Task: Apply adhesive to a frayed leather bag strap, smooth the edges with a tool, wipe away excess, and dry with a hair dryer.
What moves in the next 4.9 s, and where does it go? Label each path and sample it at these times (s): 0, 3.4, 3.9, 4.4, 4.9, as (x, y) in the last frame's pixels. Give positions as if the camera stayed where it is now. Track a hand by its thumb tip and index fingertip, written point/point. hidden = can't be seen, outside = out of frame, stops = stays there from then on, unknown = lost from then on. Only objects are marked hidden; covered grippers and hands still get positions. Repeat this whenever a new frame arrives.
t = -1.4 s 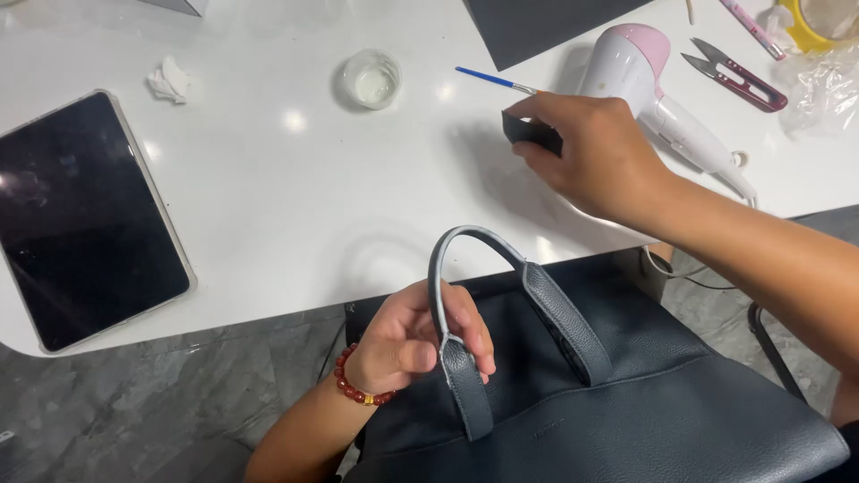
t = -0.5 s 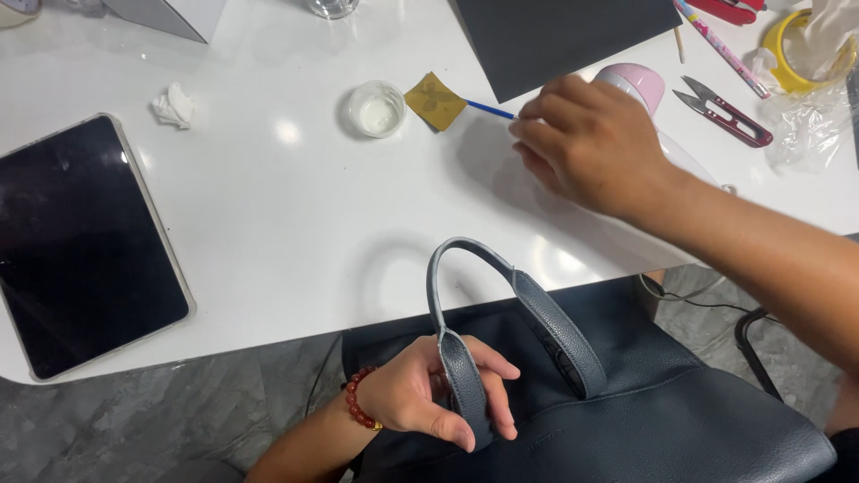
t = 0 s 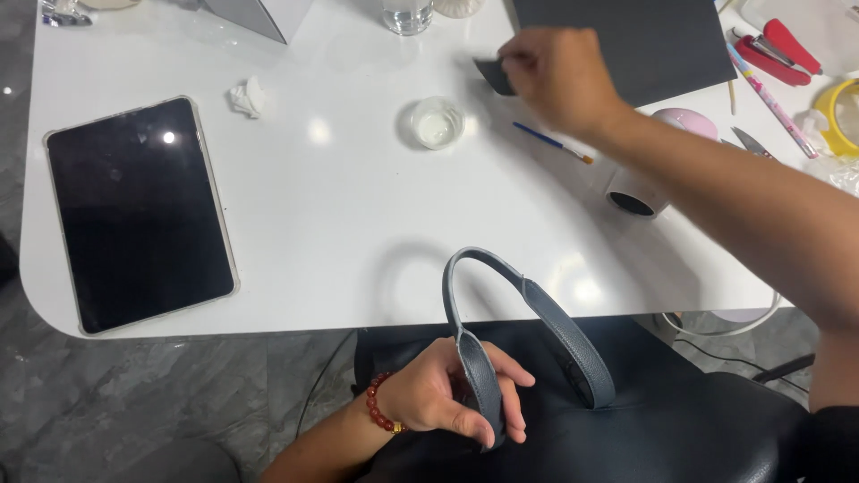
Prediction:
dark leather handbag: (577, 413) (570, 394) stops
small sandpaper piece, black with yellow back: (495, 75) (489, 52) (489, 52) (489, 52) hidden
small clear plastic cup of adhesive: (435, 123) (435, 123) (467, 137) (492, 169) (494, 171)
wooden-handled metal-tipped applicator tool: hidden hidden (628, 73) (555, 139) (571, 128)
left hand: (484, 441)/(525, 384) (407, 201)/(395, 156) (464, 159)/(457, 104) (488, 195)/(493, 138) (499, 194)/(499, 139)
right hand: (510, 65)/(504, 49) outside (697, 58)/(688, 69) (551, 140)/(561, 132) (554, 126)/(566, 123)

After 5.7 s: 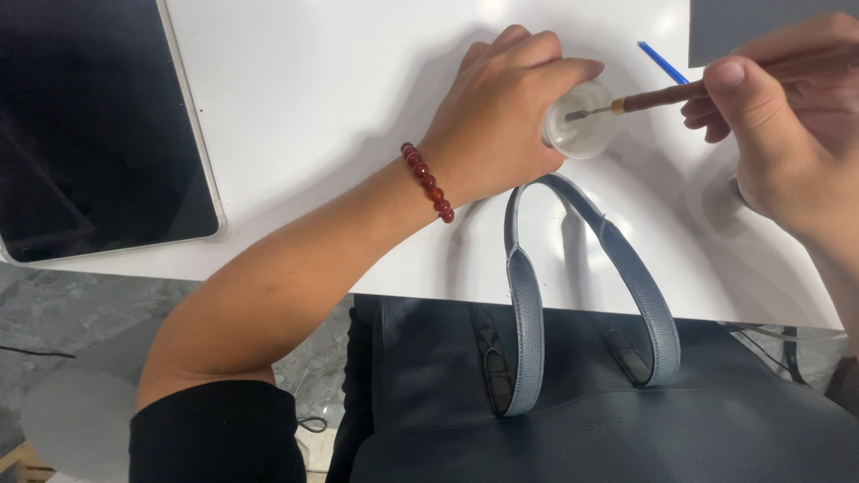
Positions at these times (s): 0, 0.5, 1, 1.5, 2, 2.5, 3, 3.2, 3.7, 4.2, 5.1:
dark leather handbag: (584, 402) (584, 402) (584, 402) (594, 418) (617, 444) (589, 447) (590, 454) (585, 449) (581, 443) stops
small clear plastic cup of adhesive: (580, 121) (579, 116) (562, 102) stops
wooden-handled metal-tipped applicator tool: (698, 90) (697, 85) (814, 141) (839, 302) (846, 356) (851, 397) (790, 447) (790, 441) (760, 452) (768, 439) (777, 439)
left hand: (570, 139)/(597, 74) (564, 130)/(594, 67) (508, 142)/(480, 128) (526, 360)/(579, 327) (538, 459)/outside (560, 413)/(558, 395) (551, 414)/(557, 397) (545, 399)/(554, 391) (553, 404)/(544, 381) (548, 404)/(553, 379) (550, 406)/(554, 381)
right hand: (727, 69)/(734, 77) (731, 71)/(730, 86) outside/(852, 204) (798, 299)/(774, 303) (833, 389)/(816, 390) (832, 451)/(827, 453) (850, 470)/(837, 473) (835, 460)/(831, 461) outside outside/(843, 443) outside/(838, 450)

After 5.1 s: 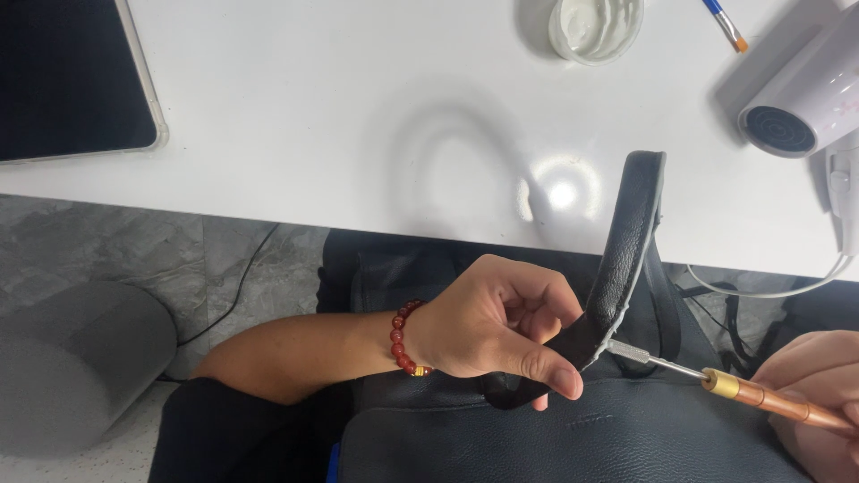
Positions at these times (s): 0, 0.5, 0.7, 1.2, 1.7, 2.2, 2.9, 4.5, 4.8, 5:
dark leather handbag: (580, 409) (582, 411) (579, 409) (580, 411) (581, 413) (580, 414) (586, 416) (596, 406) (612, 407) (622, 405)
wooden-handled metal-tipped applicator tool: (746, 392) (747, 398) (751, 397) (756, 395) (761, 397) (752, 403) (760, 386) (759, 381) (725, 363) (698, 362)
left hand: (565, 377)/(566, 349) (566, 375)/(569, 347) (562, 375)/(570, 344) (564, 380)/(564, 353) (563, 383)/(563, 355) (563, 382)/(568, 354) (563, 388)/(564, 357) (567, 377)/(592, 352) (564, 347)/(615, 321) (567, 343)/(616, 324)
right hand: (838, 426)/(801, 401) outside/(812, 408) (789, 415)/(788, 399) (767, 407)/(784, 398) (767, 407)/(791, 400) (775, 409)/(789, 408) (745, 402)/(782, 408) (746, 417)/(780, 431) (728, 373)/(742, 378) (721, 378)/(726, 381)

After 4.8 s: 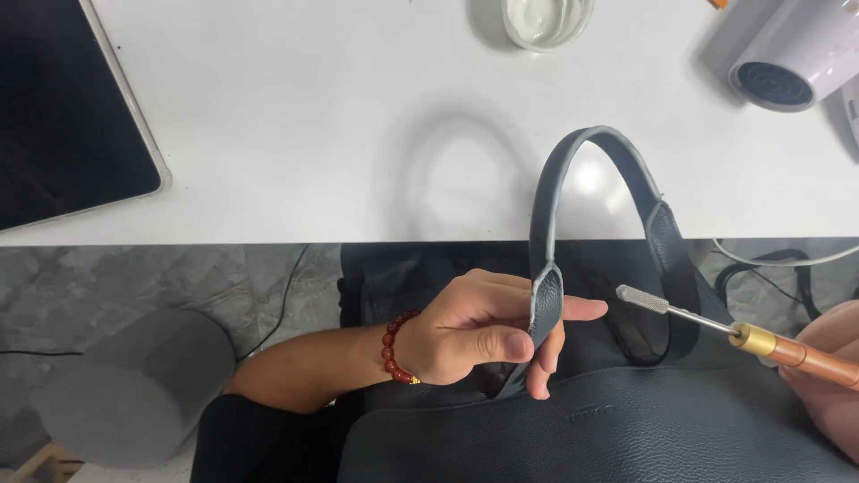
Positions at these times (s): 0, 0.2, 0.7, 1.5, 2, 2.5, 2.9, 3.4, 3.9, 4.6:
dark leather handbag: (584, 396) (594, 393) (592, 398) (571, 406) (565, 406) (559, 407) stops
wooden-handled metal-tipped applicator tool: (770, 345) (741, 346) (718, 370) (763, 375) (777, 372) (766, 391) (763, 393) (755, 400) (761, 397) (770, 389)
left hand: (530, 340)/(588, 310) (532, 335)/(590, 313) (557, 375)/(596, 332) (556, 386)/(585, 329) (557, 385)/(582, 337) stops
right hand: (775, 356)/(792, 360) (769, 361)/(776, 364) (768, 395)/(765, 377) (812, 404)/(801, 388) (803, 398)/(818, 384) (784, 398)/(803, 389) (807, 410)/(813, 401) (809, 417)/(809, 404) (812, 417)/(811, 403) (782, 405)/(809, 402)

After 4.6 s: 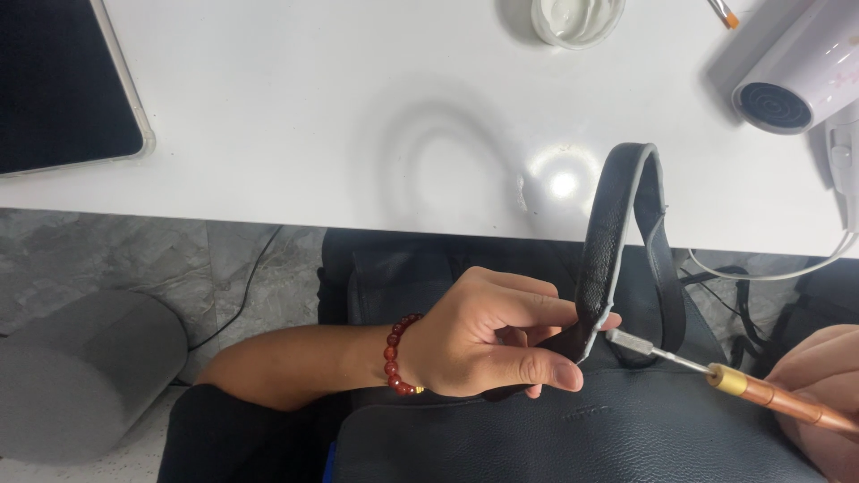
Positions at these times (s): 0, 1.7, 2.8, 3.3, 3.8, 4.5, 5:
wooden-handled metal-tipped applicator tool: (749, 388) hidden (755, 388) (769, 383) (790, 362) (779, 411) (758, 412)
left hand: (570, 382)/(598, 330) (572, 386)/(599, 337) (573, 391)/(599, 344) (569, 386)/(595, 344) (556, 368)/(591, 322) (540, 341)/(599, 331) (548, 348)/(605, 333)

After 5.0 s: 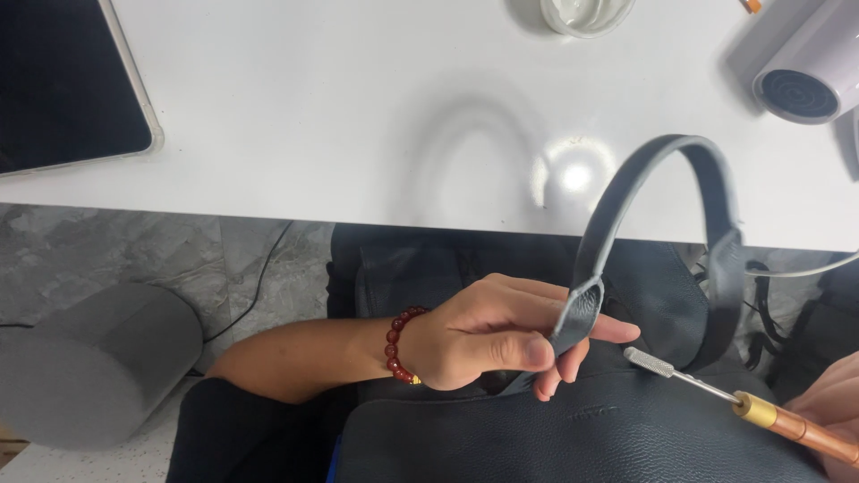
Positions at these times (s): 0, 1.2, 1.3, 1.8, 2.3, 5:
dark leather handbag: (584, 397) (553, 404) (552, 405) (549, 405) (551, 406) (620, 414)
wooden-handled metal-tipped applicator tool: (774, 419) (781, 428) (795, 428) (794, 405) (767, 412) outside
left hand: (545, 345)/(606, 332) (564, 379)/(592, 331) (565, 378)/(588, 329) (566, 376)/(586, 325) (564, 377)/(583, 326) (532, 328)/(593, 327)
right hand: (819, 446)/(812, 426) (812, 448)/(816, 433) (815, 446)/(822, 432) (813, 428)/(823, 420) (785, 425)/(816, 430) outside/(840, 152)

